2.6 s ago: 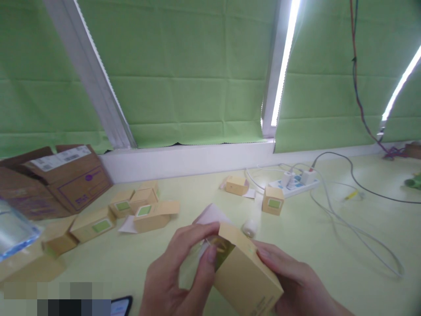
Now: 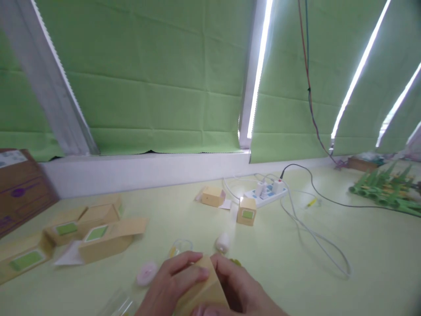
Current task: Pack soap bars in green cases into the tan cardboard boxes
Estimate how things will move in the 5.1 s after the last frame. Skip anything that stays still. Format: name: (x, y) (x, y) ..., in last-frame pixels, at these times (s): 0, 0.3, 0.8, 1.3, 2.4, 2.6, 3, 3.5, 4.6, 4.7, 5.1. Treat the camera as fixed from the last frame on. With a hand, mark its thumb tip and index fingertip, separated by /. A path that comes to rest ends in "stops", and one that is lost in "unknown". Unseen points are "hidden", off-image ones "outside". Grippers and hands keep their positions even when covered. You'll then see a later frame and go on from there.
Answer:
tan cardboard box: (203, 290) (218, 279) (248, 232) stops
green plastic case half: hidden hidden (234, 282) (234, 282) (234, 282) (234, 282) (234, 282) (234, 282) (207, 284) (210, 286) (212, 294)
small gold ring fitting: hidden hidden (219, 263) (219, 263) hidden hidden (217, 301) (231, 263) hidden hidden hidden
right hand: outside/(195, 285) (219, 293)/(216, 246) (250, 236)/(247, 216) (228, 261)/(222, 263) unknown

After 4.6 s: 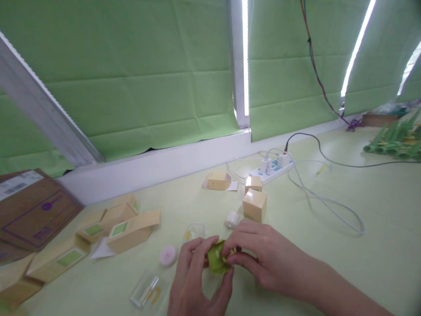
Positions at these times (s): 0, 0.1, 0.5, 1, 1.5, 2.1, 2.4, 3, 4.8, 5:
green plastic case half: (219, 257) (222, 258) (225, 264) (226, 266) (227, 268) (220, 257) (223, 263) (231, 260) hidden hidden
white rounded soap-like block: (232, 220) (232, 220) (232, 220) (232, 220) (232, 220) (232, 220) (232, 220) (232, 220) hidden (230, 229)
left hand: (223, 264)/(217, 240) (223, 266)/(218, 241) (221, 272)/(225, 244) (224, 274)/(225, 247) (225, 274)/(226, 247) (221, 270)/(213, 242) (228, 276)/(219, 243) (218, 251)/(220, 268) unknown
right hand: (230, 256)/(227, 263) (227, 260)/(226, 266) (227, 261)/(229, 269) (229, 267)/(230, 275) (229, 260)/(229, 276) (230, 248)/(227, 244) (224, 250)/(215, 251) (232, 245)/(224, 259) (238, 232)/(228, 230) (238, 231)/(227, 229)

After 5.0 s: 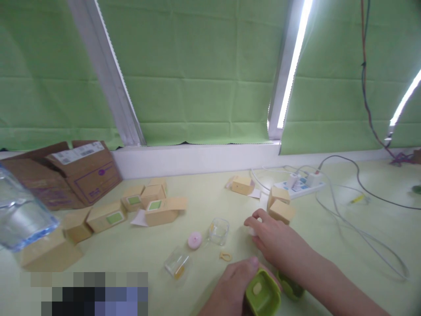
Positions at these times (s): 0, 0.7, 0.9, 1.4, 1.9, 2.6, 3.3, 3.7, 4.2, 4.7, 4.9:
green plastic case half: hidden (244, 262) (242, 259) (242, 250) (244, 249) (241, 245) (243, 256) (243, 248) (242, 247) (242, 251) (244, 259)
small gold ring fitting: hidden (244, 258) (240, 255) (236, 253) (233, 251) hidden hidden (233, 248) (232, 250) hidden hidden
white rounded soap-like block: (252, 230) (262, 230) (260, 238) (255, 246) (258, 245) (255, 244) (251, 251) (255, 243) (254, 246) (253, 250) (253, 253)
right hand: (260, 233)/(248, 229) (264, 240)/(254, 219) (262, 255)/(257, 227) (262, 262)/(251, 242) (259, 257)/(253, 242) (257, 257)/(249, 239) (252, 262)/(243, 245) (255, 249)/(250, 237) (252, 255)/(249, 247) (255, 262)/(245, 243) (255, 263)/(246, 246)

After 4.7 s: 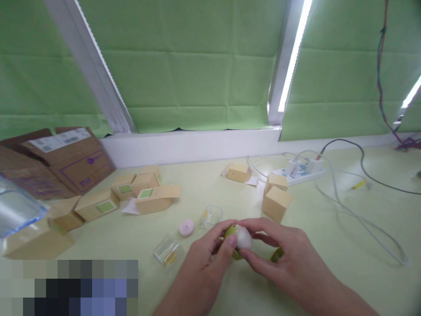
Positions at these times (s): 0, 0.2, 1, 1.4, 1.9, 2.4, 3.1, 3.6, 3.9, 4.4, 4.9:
green plastic case half: (232, 239) (234, 248) (238, 252) (240, 246) (234, 247) (229, 245) (238, 262) (219, 232) (225, 234) (237, 239) (246, 239)
small gold ring fitting: hidden hidden hidden hidden hidden hidden hidden (208, 235) (214, 236) (223, 238) (234, 242)
white rounded soap-like block: (243, 239) (243, 241) (244, 245) (246, 237) (242, 239) (237, 234) (247, 248) (229, 228) (236, 231) (248, 238) (257, 240)
clear plastic cover: (211, 217) (211, 217) (211, 217) (211, 217) (211, 217) (211, 217) (223, 208) (257, 222) (263, 224) (258, 230) (262, 235)
left hand: (236, 235)/(241, 224) (232, 238)/(240, 222) (235, 237)/(246, 231) (234, 235)/(241, 221) (252, 254)/(245, 225) (244, 247)/(237, 224) (252, 268)/(242, 231) (229, 236)/(223, 212) unknown
right hand: (245, 250)/(236, 232) (245, 251)/(236, 234) (246, 254)/(234, 246) (246, 248)/(232, 229) (253, 230)/(238, 228) (253, 237)/(242, 251) (223, 221)/(220, 198) (258, 218)/(248, 208) (256, 216)/(245, 219) (252, 231)/(243, 219) (253, 226)/(246, 227)

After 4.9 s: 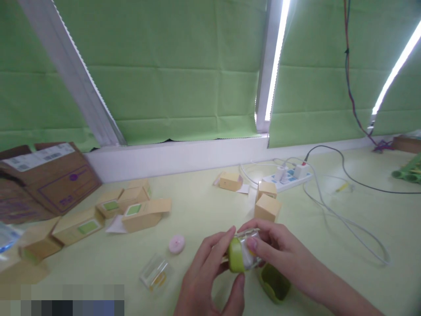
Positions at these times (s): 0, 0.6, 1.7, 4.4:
green plastic case half: (236, 255) (236, 258) (238, 257) (224, 258)
small gold ring fitting: (224, 259) (222, 259) hidden (216, 237)
white rounded soap-like block: (247, 255) (247, 255) (245, 271) hidden
clear plastic cover: (251, 249) (250, 251) (246, 268) (228, 270)
left hand: (231, 274)/(240, 234) (235, 271)/(237, 238) (232, 258)/(241, 252) (222, 237)/(231, 238)
right hand: (243, 240)/(237, 240) (241, 242)/(236, 245) (234, 315)/(235, 249) (245, 307)/(237, 272)

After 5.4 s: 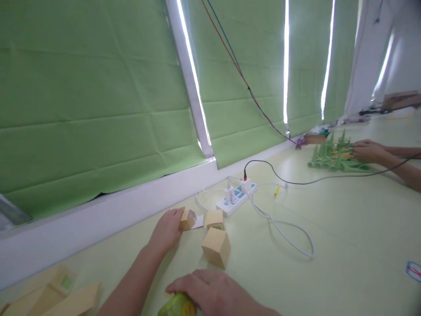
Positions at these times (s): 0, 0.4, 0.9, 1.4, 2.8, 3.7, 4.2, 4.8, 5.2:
green plastic case half: (176, 307) (177, 303) (194, 309) outside (204, 307) outside (201, 312) outside outside
small gold ring fitting: (166, 300) (173, 286) (185, 286) (198, 286) (201, 283) (200, 301) (200, 299) (201, 300) (204, 303)
tan cardboard box with green label: (186, 219) (151, 233) outside outside outside outside outside outside outside
left hand: (189, 217)/(187, 209) (164, 238)/(159, 225) outside/(135, 303) outside/(144, 301) outside/(141, 295) outside/(151, 300) outside/(155, 303) outside/(143, 301) outside/(130, 300)
right hand: outside/(166, 292) outside/(167, 282) outside/(178, 309) outside outside outside outside outside outside

